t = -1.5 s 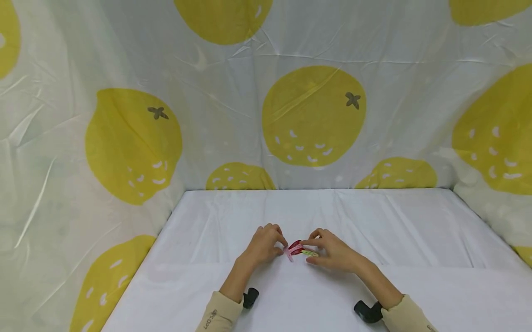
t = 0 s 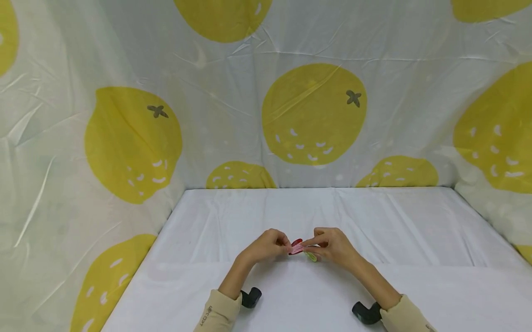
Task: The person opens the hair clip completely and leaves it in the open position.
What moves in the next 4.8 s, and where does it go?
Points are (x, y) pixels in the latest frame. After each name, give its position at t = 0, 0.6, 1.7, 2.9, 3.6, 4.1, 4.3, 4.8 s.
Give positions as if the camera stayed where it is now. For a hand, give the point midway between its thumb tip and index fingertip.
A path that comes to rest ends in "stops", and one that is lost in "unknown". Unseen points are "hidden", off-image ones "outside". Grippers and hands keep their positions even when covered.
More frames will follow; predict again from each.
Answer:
pink snap hair clip: (296, 248) (298, 238) (301, 236) (301, 232) (301, 228) (300, 215) stops
left hand: (284, 252) (290, 240) (290, 238) (291, 235) (290, 230) (289, 215) stops
right hand: (298, 250) (302, 240) (301, 240) (301, 237) (302, 233) (302, 218) stops

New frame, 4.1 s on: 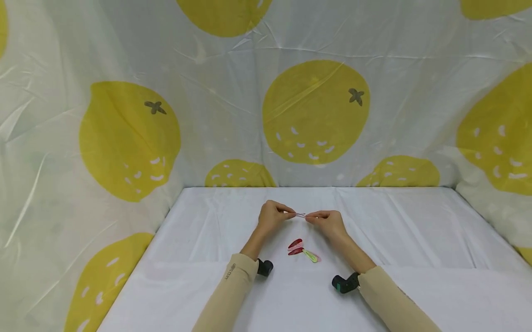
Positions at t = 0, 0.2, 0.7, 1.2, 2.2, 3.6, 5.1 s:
left hand: (290, 215) (288, 213) (288, 215) (288, 216) (283, 247) (287, 238) (291, 241)
right hand: (302, 218) (301, 215) (301, 216) (301, 216) (299, 240) (298, 242) (299, 231)

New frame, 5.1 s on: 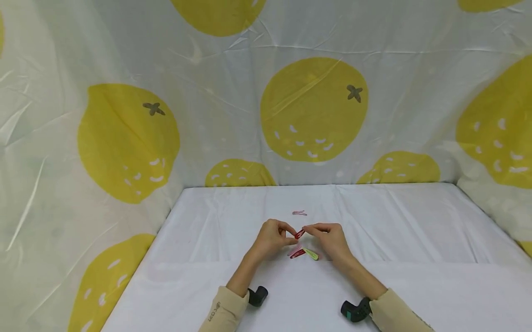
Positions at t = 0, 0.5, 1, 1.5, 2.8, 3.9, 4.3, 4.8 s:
red snap hair clip: (299, 233) (300, 230) (298, 228) (297, 230) (298, 226) (301, 220) stops
left hand: (291, 240) (291, 234) (287, 231) (286, 232) (287, 229) (290, 220) stops
right hand: (298, 229) (301, 228) (298, 230) (299, 235) (299, 229) (304, 223) stops

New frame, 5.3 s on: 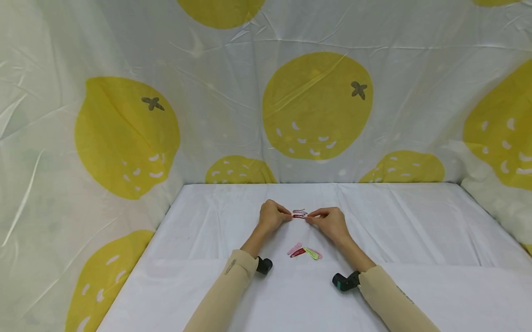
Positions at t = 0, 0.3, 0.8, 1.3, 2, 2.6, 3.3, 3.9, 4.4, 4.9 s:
pink snap hair clip: (295, 248) (295, 248) (295, 248) (296, 247) (297, 246) (297, 234) (295, 239) (299, 229) stops
left hand: (286, 217) (288, 229) (289, 251) (285, 252) (292, 248) (292, 234) stops
right hand: (303, 219) (306, 229) (297, 247) (300, 244) (296, 243) (290, 246) (293, 250) (298, 235) stops

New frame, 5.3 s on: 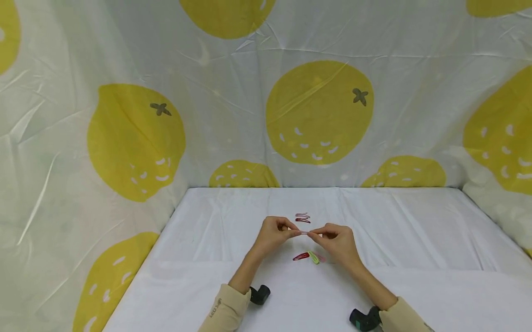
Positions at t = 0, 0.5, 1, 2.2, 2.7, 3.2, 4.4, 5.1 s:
left hand: (294, 234) (296, 237) (295, 235) (293, 236) (294, 232) (292, 227) (289, 243) (296, 255)
right hand: (304, 236) (305, 239) (305, 239) (305, 239) (306, 237) (305, 229) (309, 241) (306, 252)

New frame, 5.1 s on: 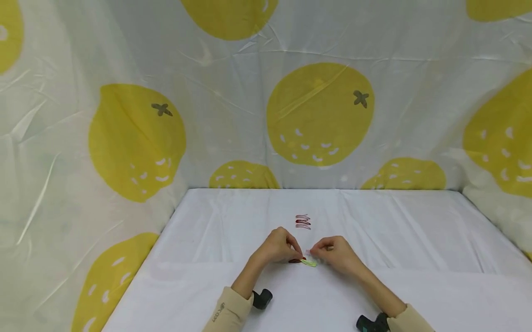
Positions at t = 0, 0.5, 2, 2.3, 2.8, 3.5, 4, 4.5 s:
pink snap hair clip: (311, 255) (307, 248) (307, 244) (307, 242) (309, 243) (307, 240) stops
left hand: (296, 256) (300, 248) (299, 246) (297, 244) (298, 245) (297, 242) (296, 244) (294, 240)
right hand: (307, 253) (304, 251) (305, 246) (307, 245) (308, 246) (306, 242) stops

